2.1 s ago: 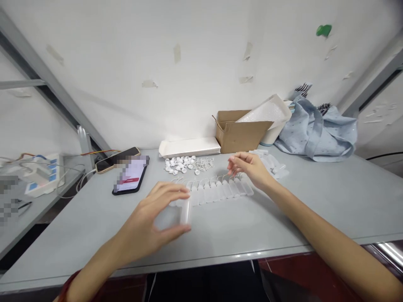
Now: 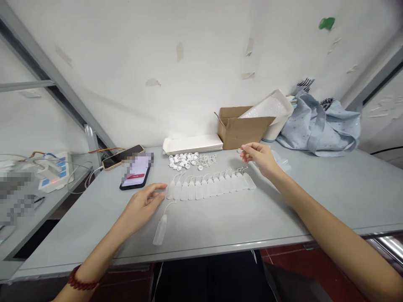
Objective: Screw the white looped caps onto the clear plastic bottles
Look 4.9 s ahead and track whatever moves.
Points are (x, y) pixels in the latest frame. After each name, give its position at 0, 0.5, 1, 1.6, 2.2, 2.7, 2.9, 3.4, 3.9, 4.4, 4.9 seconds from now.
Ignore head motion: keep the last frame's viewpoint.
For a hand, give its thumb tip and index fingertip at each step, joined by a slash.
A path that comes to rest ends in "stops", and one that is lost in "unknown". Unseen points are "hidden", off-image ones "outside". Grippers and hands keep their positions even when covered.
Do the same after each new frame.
clear plastic bottle: hidden (244, 150) (241, 151) (245, 150) (208, 177) (211, 176) (211, 178) (212, 180) (212, 181) (212, 182) (212, 185)
white looped cap: hidden (197, 161) (204, 152) (177, 159) (196, 176) (202, 171) (206, 171) (209, 172) (210, 173) stops
left hand: (166, 192)/(168, 188) (198, 163)/(201, 161) (205, 154)/(208, 152) (180, 158)/(177, 158) (198, 175)/(198, 175) (200, 179)/(206, 173) (203, 182)/(210, 173) (203, 184)/(214, 175) (202, 182)/(212, 176) (203, 185)/(218, 178) (211, 193)/(215, 175)
right hand: (241, 146)/(243, 152) (252, 149)/(248, 149) (246, 154)/(237, 150) (247, 152)/(238, 149) (213, 180)/(215, 177) (213, 184)/(211, 169) (213, 185)/(208, 168) (211, 185)/(210, 174) (214, 183)/(212, 177) (212, 183)/(205, 178) (213, 179)/(201, 179)

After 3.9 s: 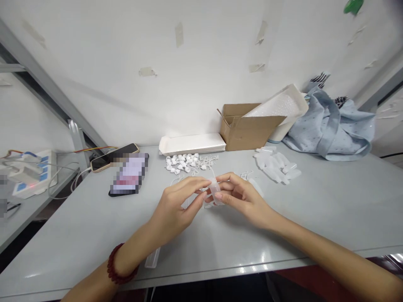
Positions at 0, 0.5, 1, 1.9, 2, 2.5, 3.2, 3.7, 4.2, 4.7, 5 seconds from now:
clear plastic bottle with white looped cap: (152, 258) (152, 258) (152, 258) (152, 258) (152, 258) (152, 258) (152, 258) (152, 258) (149, 253) (148, 251) (144, 255)
clear plastic bottle: (215, 192) (215, 193) (215, 198) (214, 198) (214, 199) (187, 230) (169, 245) (164, 247) stops
white looped cap: (212, 181) (211, 184) (213, 184) (214, 185) (213, 184) (189, 209) (171, 226) (167, 229) stops
left hand: (203, 193)/(215, 186) (204, 196)/(222, 189) (213, 207)/(219, 185) (213, 204)/(222, 186) (212, 204)/(221, 187) (186, 241)/(194, 214) (168, 259)/(174, 232) (163, 261)/(171, 227) (152, 263)/(164, 224) (149, 260)/(163, 225) (143, 264)/(159, 228)
right hand: (217, 194)/(214, 186) (215, 194)/(206, 187) (216, 191)/(202, 189) (216, 195)/(206, 183) (216, 195)/(204, 186) (227, 178)/(217, 174) (226, 174)/(219, 173) stops

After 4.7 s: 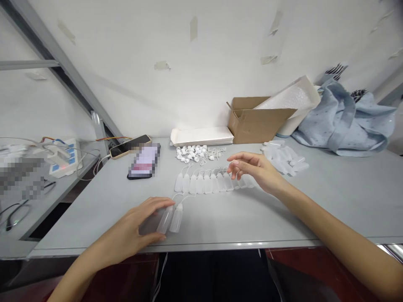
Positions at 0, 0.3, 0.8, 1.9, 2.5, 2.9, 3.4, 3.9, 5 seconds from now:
clear plastic bottle: hidden hidden hidden hidden hidden hidden (269, 149) (265, 155) (226, 164)
white looped cap: hidden hidden hidden hidden hidden hidden (199, 154) (198, 151) (215, 162)
left hand: (165, 231)/(176, 204) (159, 234)/(172, 206) (162, 230)/(177, 205) (168, 231)/(177, 204) (176, 197)/(179, 180) (196, 155)/(203, 158) (193, 160)/(203, 158) (197, 153)/(204, 153) (212, 165)/(220, 161)
right hand: (233, 161)/(228, 162) (234, 161)/(228, 162) (233, 161)/(228, 162) (233, 161)/(228, 162) (249, 144)/(245, 146) (265, 142)/(261, 142) (273, 147)/(265, 146) (273, 153)/(259, 152) (232, 170)/(228, 165)

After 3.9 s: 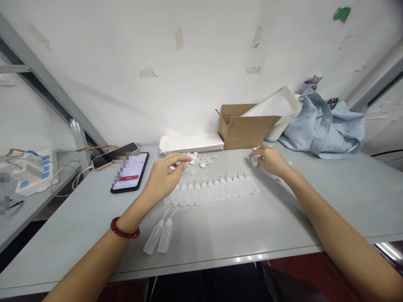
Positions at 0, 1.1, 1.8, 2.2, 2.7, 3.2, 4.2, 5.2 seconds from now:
clear plastic bottle: (255, 160) (217, 173) (219, 175) (219, 179) (219, 181) stops
white looped cap: (187, 161) (205, 172) (209, 177) (209, 180) (211, 181) (211, 181) (208, 181) (210, 177)
left hand: (186, 163)/(193, 162) (202, 175)/(210, 171) (206, 182)/(213, 178) (209, 182)/(209, 182) (215, 184)/(210, 179) (213, 183)/(212, 181) (211, 178)/(209, 195) (203, 166)/(209, 177)
right hand: (262, 158)/(250, 158) (223, 179)/(218, 173) (221, 182)/(218, 175) (221, 186)/(216, 178) (222, 185)/(216, 177) (224, 186)/(217, 178) (220, 187)/(211, 180) (220, 185)/(210, 177)

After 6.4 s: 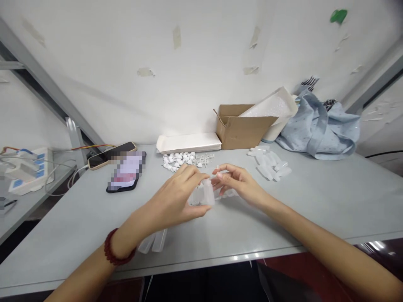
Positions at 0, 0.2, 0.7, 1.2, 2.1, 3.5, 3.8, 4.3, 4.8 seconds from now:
clear plastic bottle: (208, 193) (197, 216) (172, 242) (172, 237) stops
white looped cap: (206, 180) (196, 200) (175, 224) (173, 220) stops
clear plastic bottle: hidden hidden hidden hidden hidden (253, 154) (253, 150) (221, 173) (215, 181)
white looped cap: hidden hidden hidden hidden hidden (186, 162) (183, 161) (197, 167) (205, 179)
left hand: (207, 202)/(212, 183) (193, 226)/(202, 199) (164, 253)/(181, 225) (162, 247)/(179, 223) (181, 185)/(186, 180) (182, 166)/(191, 163) (182, 161)/(188, 158) (196, 170)/(198, 166) (203, 178)/(201, 173)
right hand: (216, 174)/(215, 176) (228, 158)/(227, 163) (226, 160)/(227, 166) (227, 160)/(229, 167) (236, 151)/(237, 156) (258, 157)/(249, 151) (250, 151)/(245, 147) (221, 177)/(213, 169) (216, 186)/(207, 174)

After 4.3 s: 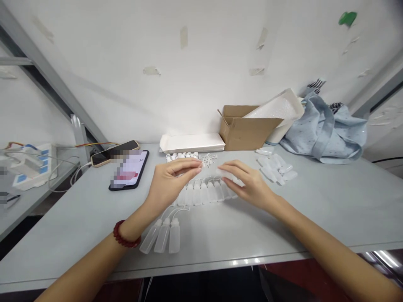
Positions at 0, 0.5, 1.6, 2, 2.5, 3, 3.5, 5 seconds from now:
clear plastic bottle: (225, 174) (220, 181) (218, 185) (216, 186) (216, 187) (217, 189) (217, 185) (218, 183)
white looped cap: (201, 167) (210, 179) (209, 180) (208, 180) (209, 182) (208, 182) (211, 179) (213, 175)
left hand: (201, 169)/(202, 165) (208, 178)/(206, 173) (209, 179)/(207, 176) (209, 179)/(209, 175) (212, 182)/(210, 176) (210, 181)/(211, 180) (210, 180)/(212, 179) (214, 193)/(218, 175)
right hand: (226, 177)/(218, 169) (220, 187)/(212, 174) (220, 190)/(209, 181) (219, 192)/(209, 181) (218, 194)/(209, 182) (218, 196)/(208, 185) (219, 192)/(213, 183) (218, 189)/(217, 181)

